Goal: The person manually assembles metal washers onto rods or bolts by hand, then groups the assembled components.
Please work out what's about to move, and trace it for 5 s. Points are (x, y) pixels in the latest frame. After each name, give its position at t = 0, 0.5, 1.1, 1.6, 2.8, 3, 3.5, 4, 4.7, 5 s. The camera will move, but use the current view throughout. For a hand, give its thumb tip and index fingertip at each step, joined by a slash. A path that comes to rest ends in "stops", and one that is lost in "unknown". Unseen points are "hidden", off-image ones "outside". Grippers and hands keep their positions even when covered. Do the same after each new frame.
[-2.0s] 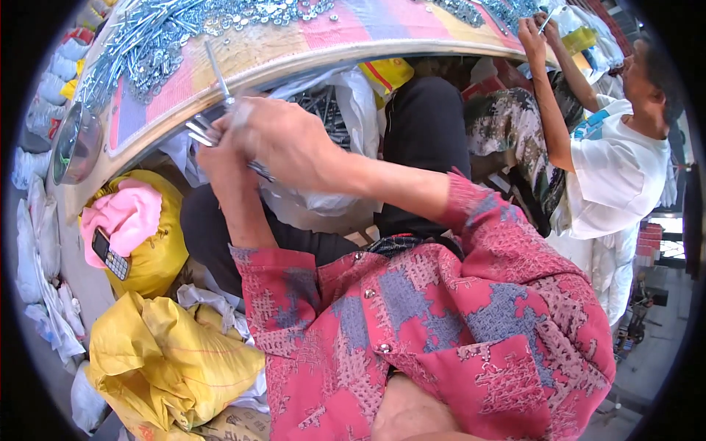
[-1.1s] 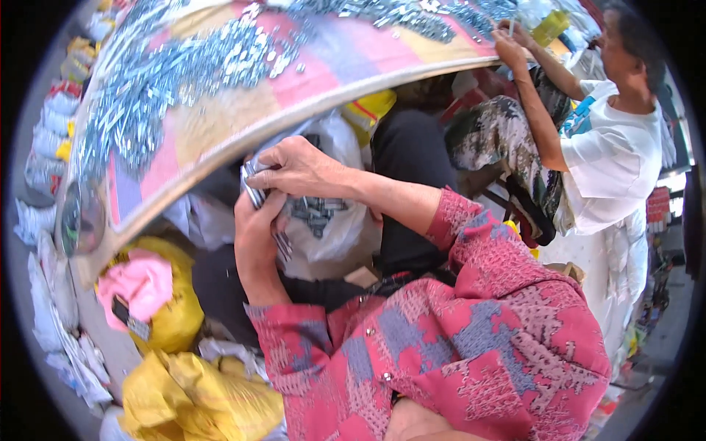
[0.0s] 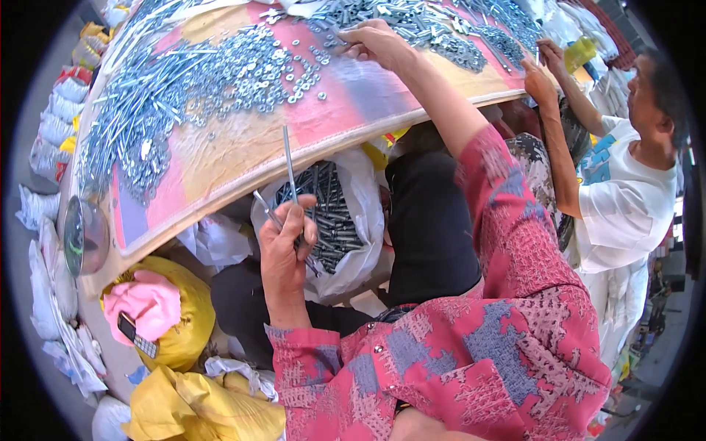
long steel bolt: (290, 172) (282, 178) (270, 201) (262, 207) (195, 237) (200, 233) (227, 219) (227, 200) (291, 177) (297, 171)
long steel bolt: (270, 214) (269, 218) (257, 241) (247, 247) (200, 275) (206, 271) (219, 256) (223, 243) (274, 221) (277, 212)
short metal sleeve: hidden (302, 119) (285, 121) (255, 141) hidden hidden hidden hidden hidden hidden
left hand: (296, 205)/(312, 205) (290, 209)/(307, 211) (277, 230)/(294, 234) (269, 236)/(284, 241) (206, 258)/(216, 235) (219, 249)/(224, 234) (239, 237)/(252, 231) (247, 221)/(251, 217) (310, 206)/(308, 206) (314, 201)/(310, 201)
right hand: (347, 38)/(346, 39) (304, 110)/(292, 114) (288, 113)/(280, 119) (259, 122)/(254, 133) (172, 147)/(178, 138) (175, 156)/(187, 148) (232, 212)/(222, 203) (211, 127)/(223, 120) (293, 118)/(301, 105) (314, 89)/(328, 81)

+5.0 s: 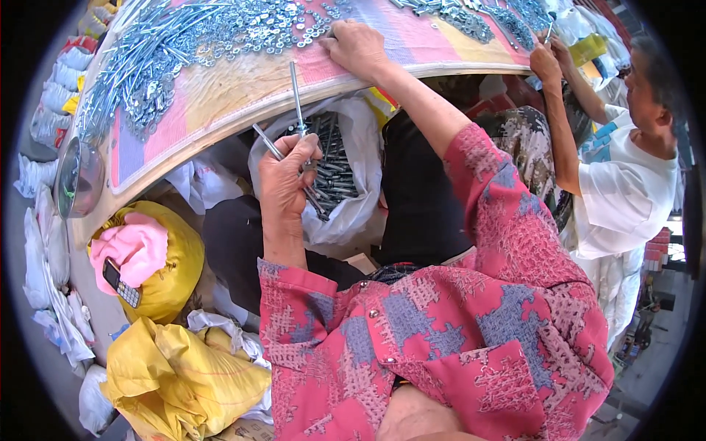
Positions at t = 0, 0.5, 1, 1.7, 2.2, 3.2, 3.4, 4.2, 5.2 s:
long steel bolt: (298, 110) (292, 120) (228, 105) (215, 126) hidden hidden hidden hidden hidden
long steel bolt: (274, 149) (266, 152) hidden hidden (230, 167) (314, 113) (303, 113) (288, 129) (193, 170)
short metal sleeve: hidden hidden hidden hidden hidden hidden (338, 17) (310, 56) hidden
left hand: (311, 140)/(308, 141) (303, 142)/(302, 143) (258, 142)/(254, 142) (239, 151)/(237, 151) (272, 169)/(261, 154) (317, 138)/(329, 141) (312, 134)/(324, 136) (289, 152)/(304, 163) (190, 188)/(206, 169)
right hand: (320, 42)/(335, 37) (284, 71)/(300, 73) (255, 187)/(239, 172) (246, 216)/(231, 198) (285, 145)/(295, 127) (377, 2)/(381, 0) (347, 11)/(348, 21) (306, 43)/(311, 49) (169, 105)/(181, 102)

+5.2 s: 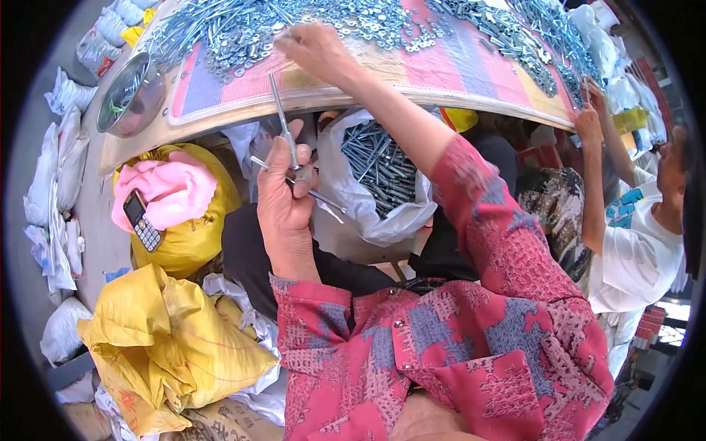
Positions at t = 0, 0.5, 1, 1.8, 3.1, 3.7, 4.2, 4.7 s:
long steel bolt: (284, 123) (294, 119) (302, 106) (377, 98) (401, 99) (404, 103) (367, 90) (348, 92)
long steel bolt: (298, 184) (303, 184) (309, 165) (358, 160) hidden (370, 133) (341, 130) (325, 135)
left hand: (277, 139)/(296, 128) (307, 133)/(314, 128) (310, 121)/(319, 117) (381, 125)/(384, 121) (407, 124)/(402, 125) (406, 131)/(401, 130) (380, 122)/(377, 122) (359, 123)/(356, 118)
right hand: (273, 53)/(281, 57) (287, 51)/(297, 52) (320, 99)/(318, 95) (384, 48)/(380, 60) (446, 34)/(447, 32) (413, 59)/(412, 63) (415, 64)/(408, 57) (366, 132)/(363, 108)

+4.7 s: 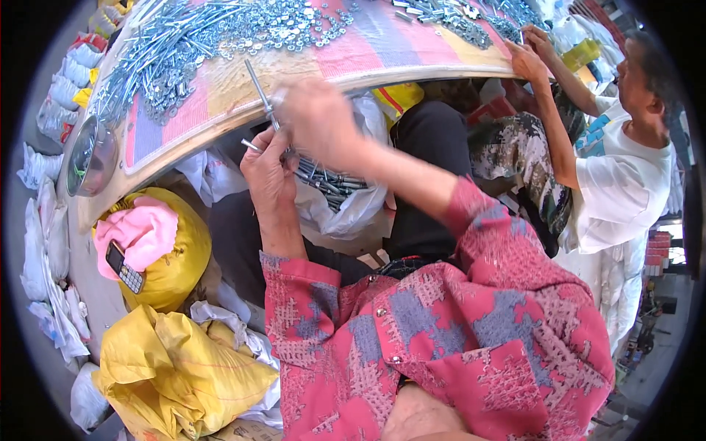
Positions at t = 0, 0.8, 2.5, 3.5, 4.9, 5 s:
long steel bolt: (265, 101) (235, 115) (287, 94) hidden hidden hidden
long steel bolt: (254, 148) (229, 162) (261, 161) (341, 100) (210, 137) (212, 133)
left hand: (282, 127)/(278, 124) (264, 141)/(258, 132) (290, 137)/(285, 130) (330, 123)/(342, 139) (218, 157)/(230, 141) (223, 154)/(232, 142)
right hand: (285, 134)/(275, 113) (259, 200)/(241, 184) (285, 128)/(293, 120) (395, 14)/(398, 12) (193, 90)/(200, 81) (193, 91)/(200, 80)

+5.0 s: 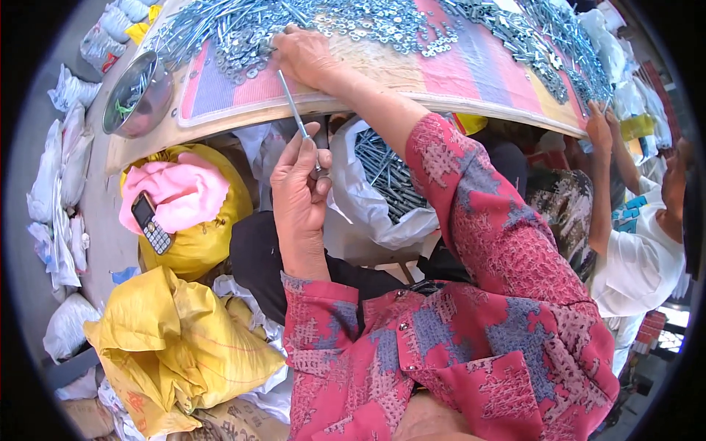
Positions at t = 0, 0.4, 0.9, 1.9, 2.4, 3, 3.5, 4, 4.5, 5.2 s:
long steel bolt: (297, 115) (310, 117) (352, 111) (349, 108) (375, 112) (399, 108) (411, 105) (408, 104) (394, 104) (348, 85)
left hand: (307, 141)/(315, 130) (323, 139)/(328, 130) (360, 137)/(363, 130) (358, 129)/(363, 128) (382, 133)/(384, 130) (405, 140)/(400, 145) (414, 139)/(410, 140) (407, 142)/(410, 144) (395, 137)/(393, 137) (362, 126)/(360, 121)
right hand: (273, 60)/(282, 50) (298, 49)/(310, 47) (352, 67)/(353, 69) (348, 39)/(354, 48) (378, 66)/(373, 72) (455, 29)/(459, 28) (426, 61)/(424, 74) (422, 60)/(415, 56) (388, 86)/(396, 91) (377, 121)/(370, 104)

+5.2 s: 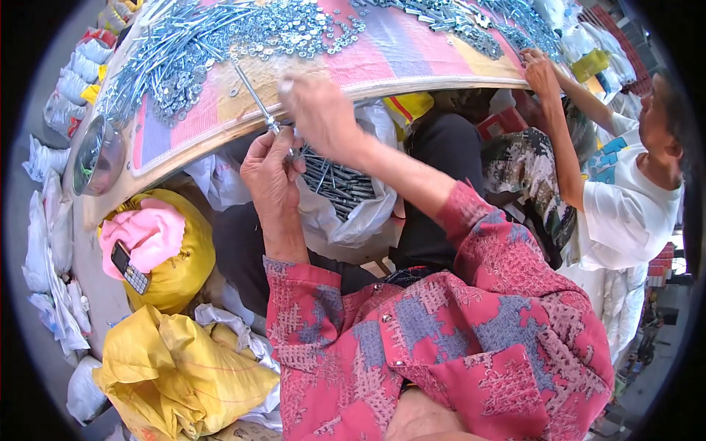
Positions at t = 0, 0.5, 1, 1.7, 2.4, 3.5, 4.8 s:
long steel bolt: (259, 104) (247, 113) (309, 136) hidden hidden hidden hidden
bunch of long steel bolts: hidden hidden hidden hidden hidden (220, 17) (335, 21)
left hand: (280, 137)/(279, 133) (277, 142)/(278, 140) (309, 174)/(304, 164) (351, 155)/(350, 150) (348, 150)/(352, 145) (342, 145)/(343, 141) (374, 19)/(363, 23)
right hand: (285, 129)/(275, 116) (267, 206)/(252, 188) (316, 164)/(315, 153) (200, 38)/(210, 23) (216, 36)/(218, 29) (251, 4)/(248, 2) (356, 46)/(363, 30)

